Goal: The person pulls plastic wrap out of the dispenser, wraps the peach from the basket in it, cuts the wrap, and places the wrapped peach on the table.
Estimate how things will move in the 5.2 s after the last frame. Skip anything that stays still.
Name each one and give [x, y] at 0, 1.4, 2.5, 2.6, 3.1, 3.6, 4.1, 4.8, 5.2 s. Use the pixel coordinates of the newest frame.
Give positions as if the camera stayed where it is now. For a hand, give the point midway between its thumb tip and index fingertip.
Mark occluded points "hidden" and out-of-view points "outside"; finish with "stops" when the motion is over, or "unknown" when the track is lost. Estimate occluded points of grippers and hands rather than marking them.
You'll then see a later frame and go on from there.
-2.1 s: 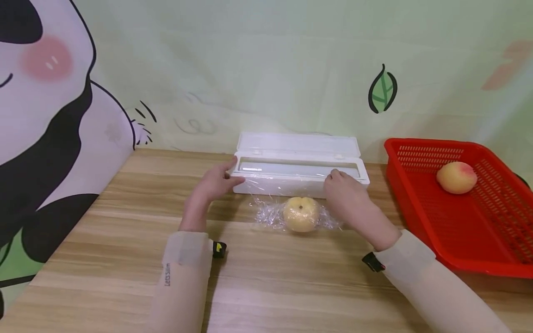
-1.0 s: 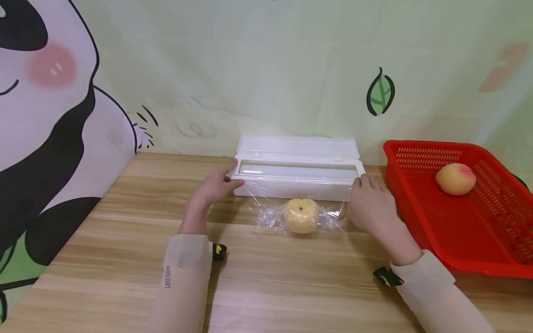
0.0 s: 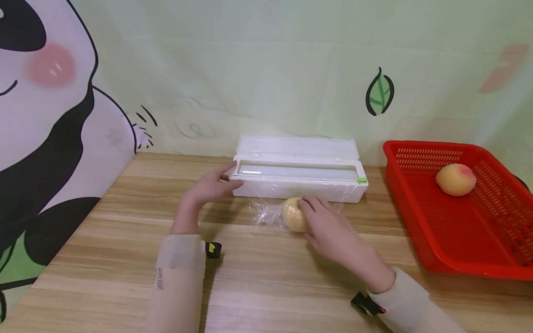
peach in plastic wrap: [297, 215] [296, 214] [298, 214] [299, 213] [300, 210] [302, 210] [301, 204] [303, 193] [300, 190]
left hand: [239, 171] [250, 167] [283, 203] [282, 202] [278, 197] [278, 195] [287, 187] [290, 183] [292, 181]
right hand: [297, 214] [290, 212] [296, 203] [297, 202] [298, 210] [300, 210] [301, 206] [301, 196] [300, 193]

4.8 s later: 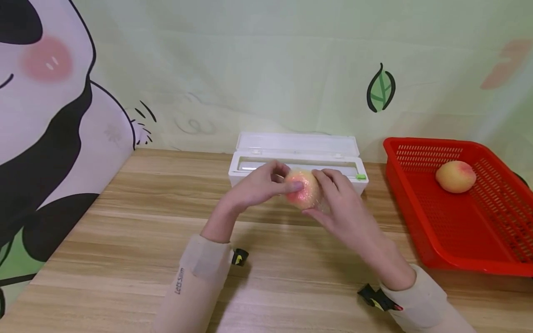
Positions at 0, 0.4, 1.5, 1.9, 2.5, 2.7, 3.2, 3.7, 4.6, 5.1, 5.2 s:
peach in plastic wrap: [303, 190] [300, 186] [291, 166] [295, 168] [302, 173] [304, 174] stops
left hand: [290, 179] [293, 178] [281, 160] [286, 162] [294, 168] stops
right hand: [301, 192] [300, 190] [307, 182] [308, 179] stops

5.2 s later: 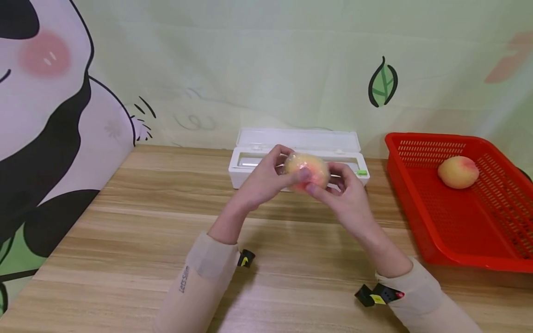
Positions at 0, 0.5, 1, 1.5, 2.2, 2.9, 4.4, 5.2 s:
peach in plastic wrap: [306, 172] [309, 177] [300, 183] [263, 179] [211, 179] [164, 177] [153, 184] [153, 184]
left hand: [297, 165] [307, 179] [299, 183] [266, 178] [218, 176] [168, 168] [252, 165] [256, 164]
right hand: [310, 173] [312, 172] [304, 179] [303, 186] [313, 186] [315, 186] [322, 179] [322, 179]

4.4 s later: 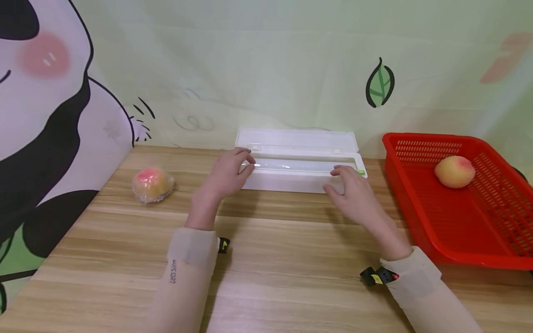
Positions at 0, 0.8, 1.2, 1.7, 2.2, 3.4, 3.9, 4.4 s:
clear plastic wrap sheet: hidden hidden hidden hidden [292, 166] [292, 157] stops
left hand: [250, 165] [255, 164] [255, 162] [255, 161] [255, 159] [248, 149] [246, 154] [246, 149]
right hand: [320, 179] [320, 179] [317, 177] [317, 174] [325, 168] [329, 159] [332, 157] [333, 154]

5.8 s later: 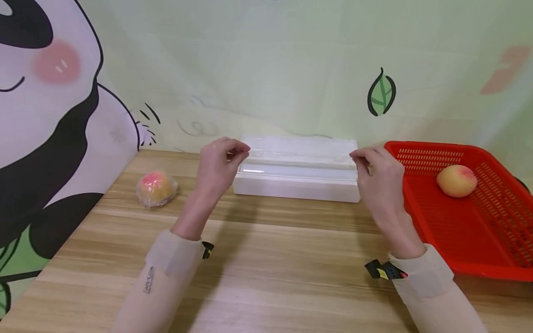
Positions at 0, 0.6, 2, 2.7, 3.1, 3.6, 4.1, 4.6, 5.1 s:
clear plastic wrap sheet: [298, 158] [299, 158] [301, 162] [302, 167] [302, 177] [301, 187] [300, 205] [297, 213] [297, 220]
left hand: [247, 153] [245, 153] [239, 156] [235, 161] [234, 173] [233, 191] [234, 215] [238, 232] [237, 242]
right hand: [342, 157] [345, 156] [358, 158] [365, 164] [367, 182] [363, 201] [354, 222] [342, 245] [335, 256]

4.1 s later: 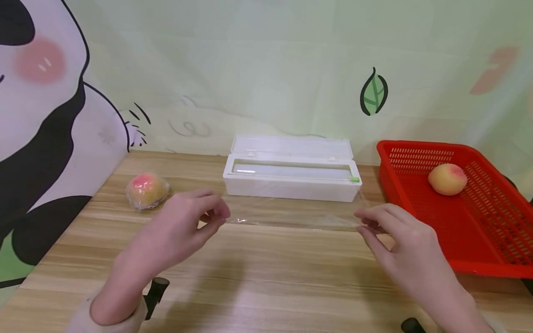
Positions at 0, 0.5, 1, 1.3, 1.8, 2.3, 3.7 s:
clear plastic wrap sheet: [293, 205] [290, 214] [290, 221] [291, 224] stops
left hand: [227, 217] [230, 235] [230, 245] [231, 251] [232, 255] [240, 259] [243, 252]
right hand: [347, 223] [336, 245] [329, 256] [329, 265] [329, 270] [328, 272] [378, 225]

